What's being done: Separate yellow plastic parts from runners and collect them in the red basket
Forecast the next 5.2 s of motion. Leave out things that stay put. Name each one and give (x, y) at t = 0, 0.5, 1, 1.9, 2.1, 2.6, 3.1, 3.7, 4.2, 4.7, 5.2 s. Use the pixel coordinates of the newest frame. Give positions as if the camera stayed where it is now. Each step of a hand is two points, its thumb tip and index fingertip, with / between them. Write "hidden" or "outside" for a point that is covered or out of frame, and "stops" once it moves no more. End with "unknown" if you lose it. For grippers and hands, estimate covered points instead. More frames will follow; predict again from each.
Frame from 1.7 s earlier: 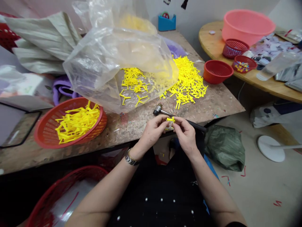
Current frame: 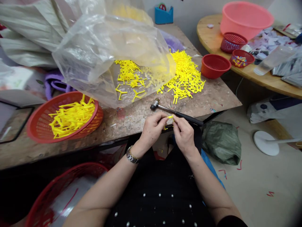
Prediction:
yellow forked plastic piece: (168, 119) (170, 121) (170, 121) (173, 131) (175, 133) (175, 138) (175, 140) (175, 142) (173, 140) (171, 136) (166, 127)
yellow plastic stick: (173, 117) (173, 119) (175, 119) (178, 130) (181, 132) (180, 136) (179, 138) (180, 140) (177, 138) (176, 135) (172, 131)
left hand: (167, 118)/(169, 122) (169, 120)/(170, 124) (171, 121)/(172, 123) (175, 131)/(174, 132) (177, 134)/(175, 134) (178, 139)/(176, 138) (177, 141)/(175, 141) (177, 143)/(175, 143) (174, 139)/(174, 143) (171, 136)/(173, 136) (165, 133)/(166, 136)
right hand: (175, 122)/(169, 115) (176, 125)/(170, 117) (177, 124)/(171, 117) (180, 134)/(174, 126) (183, 138)/(177, 129) (183, 142)/(177, 133) (183, 144)/(175, 135) (183, 146)/(176, 137) (180, 144)/(173, 134) (177, 140)/(172, 133) (173, 135)/(172, 126)

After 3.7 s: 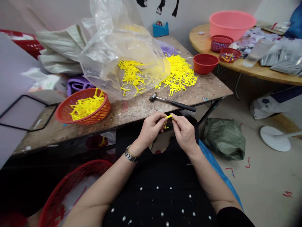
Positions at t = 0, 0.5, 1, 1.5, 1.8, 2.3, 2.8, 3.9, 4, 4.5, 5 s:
yellow forked plastic piece: (167, 119) (166, 119) (165, 117) (161, 110) (153, 102) (146, 100) (151, 100) (153, 100) (152, 100) (152, 100) (115, 90)
yellow plastic stick: (171, 117) (169, 117) (169, 116) (166, 113) (155, 106) (148, 104) (152, 103) (154, 103) (153, 103) (153, 103) (118, 96)
left hand: (169, 118)/(168, 121) (167, 118)/(167, 122) (165, 117)/(167, 118) (160, 114)/(161, 118) (150, 107)/(151, 110) (143, 102)/(144, 104) (147, 101)/(147, 104) (148, 103)/(149, 105) (148, 103)/(149, 105) (148, 102)/(149, 105) (110, 95)/(113, 97)
right hand: (174, 121)/(168, 114) (173, 122)/(166, 115) (171, 121)/(166, 115) (167, 117)/(166, 110) (172, 107)/(169, 104) (172, 104)/(171, 101) (173, 106)/(169, 103) (173, 108)/(169, 102) (174, 107)/(170, 98) (176, 107)/(173, 101) (174, 107)/(173, 104)

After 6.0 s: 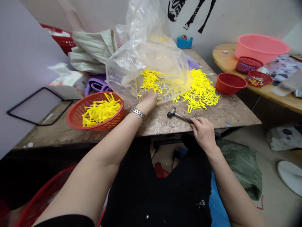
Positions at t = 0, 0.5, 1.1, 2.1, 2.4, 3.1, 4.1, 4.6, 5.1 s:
yellow forked plastic piece: (155, 98) (155, 96) (178, 127) (176, 137) (174, 136) (174, 139) (175, 139) (178, 142) (179, 143)
yellow plastic stick: hidden hidden hidden hidden (191, 110) (189, 109) (181, 139) (181, 141) (185, 141)
left hand: (154, 100)/(155, 99) (157, 98)/(158, 99) (181, 126)/(178, 128) (180, 136)/(179, 137) (177, 135)/(174, 136) (178, 137)/(174, 139) (177, 138)/(181, 133) (181, 141)/(180, 139) (183, 145)/(182, 142)
right hand: (192, 124)/(190, 119) (193, 123)/(190, 118) (179, 130)/(177, 130) (184, 129)/(180, 127) (195, 113)/(192, 113) (193, 112)/(190, 114) (184, 143)/(185, 144) (184, 143)/(183, 142) (188, 145)/(182, 140)

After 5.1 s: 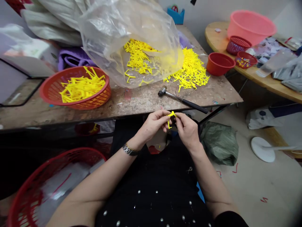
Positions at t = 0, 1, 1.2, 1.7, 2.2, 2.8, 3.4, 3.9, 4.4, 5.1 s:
yellow forked plastic piece: (169, 117) (170, 119) (170, 118) (171, 120) (172, 120) (175, 121) (175, 121) (173, 115) (157, 99) (154, 93)
yellow plastic stick: (175, 115) (176, 115) (176, 115) (176, 116) (177, 116) (178, 120) (179, 120) (177, 118) (159, 104) (154, 97)
left hand: (173, 117)/(172, 116) (174, 118)/(173, 119) (173, 118)/(173, 119) (172, 119)/(173, 122) (175, 119)/(174, 123) (174, 123)/(173, 129) (176, 122)/(176, 124) (170, 119)/(170, 123) (153, 102)/(154, 106) (150, 94)/(150, 97)
right hand: (177, 118)/(172, 115) (179, 121)/(173, 113) (178, 122)/(173, 113) (178, 123)/(172, 114) (179, 123)/(174, 114) (180, 126)/(175, 117) (180, 124)/(175, 120) (176, 119)/(175, 117) (186, 106)/(182, 104) (181, 102)/(181, 102)

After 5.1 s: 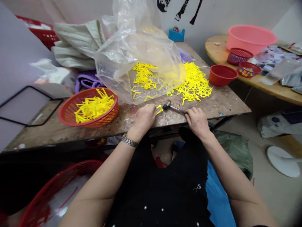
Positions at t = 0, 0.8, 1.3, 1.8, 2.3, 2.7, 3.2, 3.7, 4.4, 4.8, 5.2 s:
small black-handled hammer: (184, 113) (181, 118) (180, 119) (183, 115) (179, 118) (180, 118) (187, 115) stops
yellow forked plastic piece: (159, 108) (161, 109) (161, 110) (162, 109) (161, 110) (161, 109) (161, 108) (104, 86) hidden hidden hidden
yellow plastic stick: (159, 112) (161, 112) (161, 113) (161, 112) (161, 112) (161, 112) (161, 112) (109, 94) hidden hidden hidden
left hand: (155, 109)/(155, 112) (158, 110)/(158, 112) (157, 111)/(159, 113) (156, 112)/(157, 114) (156, 111)/(157, 113) (157, 111)/(157, 113) (156, 111)/(157, 113) (101, 93)/(105, 94) (141, 96)/(145, 96) (148, 99)/(148, 97) (149, 98)/(151, 98)
right hand: (186, 115)/(186, 114) (181, 122)/(177, 114) (181, 123)/(177, 114) (184, 120)/(180, 108) (183, 120)/(180, 110) (184, 121)/(180, 111) (188, 119)/(187, 112) (187, 118)/(185, 113) stops

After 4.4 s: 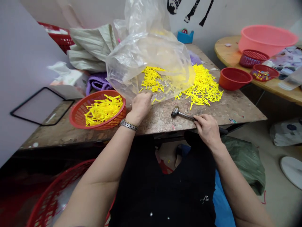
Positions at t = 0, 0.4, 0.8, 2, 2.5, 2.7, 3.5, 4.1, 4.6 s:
yellow forked plastic piece: (156, 100) (156, 100) (161, 99) (152, 97) (144, 108) (144, 109) (146, 109) (155, 118) (164, 120)
yellow plastic stick: hidden hidden hidden hidden hidden hidden (156, 93) (159, 110) (172, 111)
left hand: (149, 99)/(152, 99) (156, 102)/(156, 100) (157, 100)/(159, 101) (151, 100)/(152, 101) (148, 116)/(151, 116) (149, 117)/(151, 117) (150, 117)/(152, 118) (155, 121)/(158, 122) (167, 122)/(165, 121)
right hand: (196, 121)/(193, 117) (196, 121)/(193, 117) (195, 121)/(193, 117) (186, 112)/(183, 111) (158, 98)/(158, 100) (152, 99)/(156, 98) (158, 96)/(155, 97) (158, 113)/(158, 115) (168, 112)/(168, 113)

